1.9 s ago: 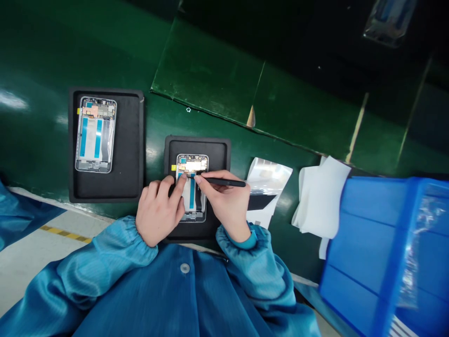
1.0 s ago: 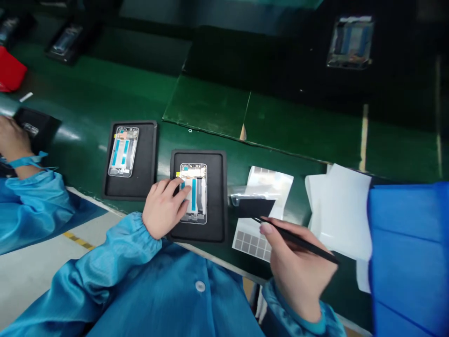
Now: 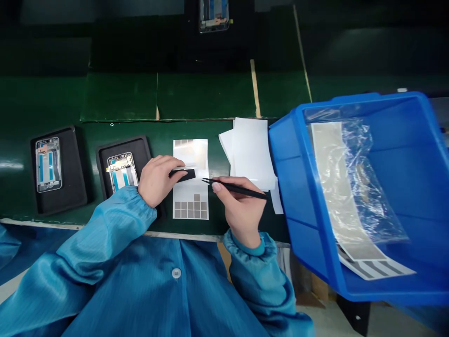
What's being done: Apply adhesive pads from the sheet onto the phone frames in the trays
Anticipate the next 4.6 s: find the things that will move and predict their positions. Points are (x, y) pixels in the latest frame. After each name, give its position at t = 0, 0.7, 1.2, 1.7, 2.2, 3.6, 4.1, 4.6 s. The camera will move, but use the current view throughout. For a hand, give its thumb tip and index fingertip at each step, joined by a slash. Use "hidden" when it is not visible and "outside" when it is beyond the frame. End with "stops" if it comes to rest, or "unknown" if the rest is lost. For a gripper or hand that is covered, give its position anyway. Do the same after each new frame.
black tweezers: (235, 188) (221, 190) (211, 176) (135, 158) (131, 157) (172, 191) (177, 202) (225, 190)
black tray with phone frame: (129, 176) (129, 176) (129, 176) (129, 176) (129, 176) (133, 183) (137, 185) (52, 176)
black adhesive pad strip on clear film: (182, 174) (188, 181) (180, 183) stops
left hand: (184, 171)/(183, 167) (187, 176)/(187, 180) (181, 178)/(178, 163) (119, 182)/(113, 167) (122, 181)/(115, 167) (113, 205)/(106, 195) (111, 193)/(110, 183) (9, 177)/(18, 170)
right hand: (213, 183)/(218, 179) (195, 185)/(199, 181) (187, 173)/(195, 170) (117, 163)/(125, 162) (114, 162)/(123, 161) (154, 191)/(159, 187) (156, 201)/(161, 198) (201, 189)/(200, 186)

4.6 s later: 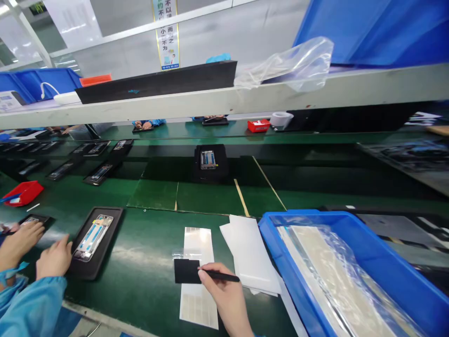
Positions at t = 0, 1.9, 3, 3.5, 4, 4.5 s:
black tweezers: (219, 275) hidden (158, 197) (221, 260) (216, 277) (211, 276)
black tray with phone frame: (210, 160) (200, 171) (142, 278) (135, 270) stops
right hand: (200, 270)/(201, 271) (207, 186)/(212, 191) (155, 210)/(155, 207) (206, 247)/(204, 254) (198, 271)/(199, 266) (196, 269)/(196, 264)

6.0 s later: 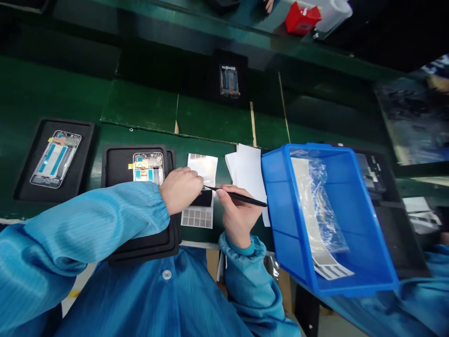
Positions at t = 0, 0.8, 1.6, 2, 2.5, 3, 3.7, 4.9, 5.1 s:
black tweezers: (239, 196) (170, 164) (171, 164) (170, 166) (236, 198) (239, 224) (237, 224) (208, 203) (191, 197)
black adhesive pad strip on clear film: (201, 197) hidden hidden (188, 191) stops
small grey adhesive pad: hidden hidden hidden hidden hidden hidden hidden (167, 204) (156, 202)
left hand: (198, 188)/(194, 187) (138, 179)/(140, 165) (138, 180)/(141, 165) (137, 180)/(144, 166) (130, 168)/(133, 149) (211, 208)/(208, 211) (207, 202)/(210, 205) (166, 200)/(162, 206) (152, 198)/(150, 204)
right hand: (218, 188)/(222, 188) (149, 161)/(153, 163) (150, 161)/(154, 163) (150, 161)/(153, 164) (210, 187)/(216, 185) (220, 217)/(222, 215) (220, 219)/(222, 216) (185, 202)/(190, 196) (170, 199)/(174, 193)

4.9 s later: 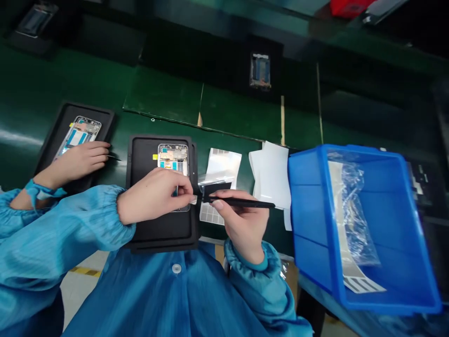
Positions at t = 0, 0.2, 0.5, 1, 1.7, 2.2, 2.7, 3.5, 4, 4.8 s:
black tweezers: (240, 202) (221, 194) (216, 182) (200, 160) (199, 160) (200, 161) (199, 161) (219, 173) (257, 194) (274, 205)
black tray with phone frame: (161, 190) (161, 190) (161, 190) (161, 190) (161, 190) (161, 190) (161, 190) (161, 190) (147, 188) (81, 143)
black adhesive pad strip on clear film: (216, 189) (216, 189) (216, 189) (216, 189) (216, 189) (216, 189) (216, 189) (216, 189) (216, 189) (231, 193)
small grey adhesive pad: (194, 199) (182, 196) (178, 184) (171, 162) (170, 162) (171, 162) (171, 162) hidden hidden hidden
left hand: (192, 196)/(188, 201) (179, 192)/(176, 198) (162, 178)/(164, 176) (155, 173)/(157, 167) (153, 173)/(157, 168) (154, 173)/(157, 167) (157, 173)/(159, 165) (161, 179)/(170, 172) (118, 156)/(116, 150) (218, 191)/(218, 176)
right hand: (212, 199)/(219, 194) (196, 194)/(202, 189) (190, 179)/(194, 178) (177, 158)/(181, 160) (176, 158)/(180, 161) (177, 159)/(181, 160) (176, 159)/(180, 160) (196, 168)/(200, 168) (235, 184)/(238, 183) (253, 196)/(255, 193)

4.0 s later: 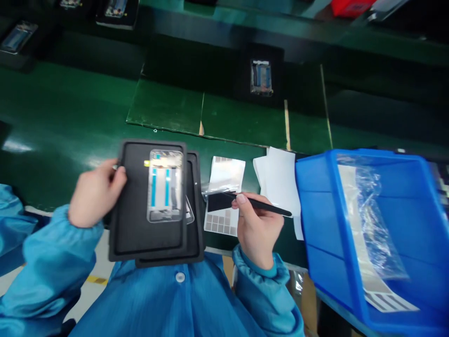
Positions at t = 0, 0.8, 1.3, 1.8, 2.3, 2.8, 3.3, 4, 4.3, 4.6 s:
black tweezers: (261, 205) (280, 215) (278, 220) (271, 219) (273, 219) (212, 175) (185, 169) (185, 170) (197, 169) (281, 221)
black tray with phone frame: (150, 199) (87, 156) stops
black adhesive pad strip on clear film: (221, 199) (227, 201) (233, 201) (232, 201) (231, 198) (227, 195) (223, 192) stops
left hand: (122, 170)/(120, 163) (222, 200)/(221, 185) (229, 194)/(221, 194) (231, 198)/(220, 196) (225, 195)/(217, 195) (152, 178)/(154, 169) (154, 192)/(156, 180) (155, 192)/(157, 179) (154, 196)/(162, 181) (168, 194)/(182, 178)
right hand: (238, 194)/(241, 193) (258, 206)/(260, 203) (249, 207)/(253, 203) (244, 208)/(249, 204) (243, 204)/(249, 202) (187, 176)/(191, 175) (164, 172)/(168, 172) (165, 173)/(169, 174) (178, 169)/(181, 167) (253, 210)/(259, 209)

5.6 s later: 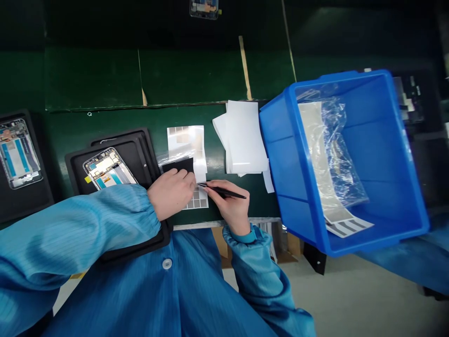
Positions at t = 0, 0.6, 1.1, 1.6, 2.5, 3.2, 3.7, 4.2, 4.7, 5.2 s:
black tweezers: (223, 191) (227, 195) (158, 183) (126, 162) (127, 161) (128, 163) (157, 166) (181, 175) (210, 181) (225, 176)
black tray with phone frame: (114, 195) (114, 195) (114, 195) (114, 195) (114, 195) (114, 195) (114, 195) (109, 206) outside outside
small grey adhesive pad: hidden (184, 195) (123, 197) (101, 176) (105, 176) (106, 176) hidden hidden hidden hidden
left hand: (188, 186)/(190, 184) (178, 195)/(180, 190) (117, 195)/(120, 199) (90, 193)/(92, 183) (97, 192)/(97, 183) (104, 195)/(106, 176) (106, 198)/(114, 188) (71, 193)/(70, 185) outside (170, 165)/(171, 158)
right hand: (205, 188)/(206, 184) (197, 194)/(202, 191) (136, 191)/(142, 183) (103, 172)/(113, 170) (106, 171)/(115, 170) (106, 172)/(115, 171) (133, 171)/(142, 166) (159, 179)/(166, 173) (186, 182)/(191, 177) (200, 175)/(204, 171)

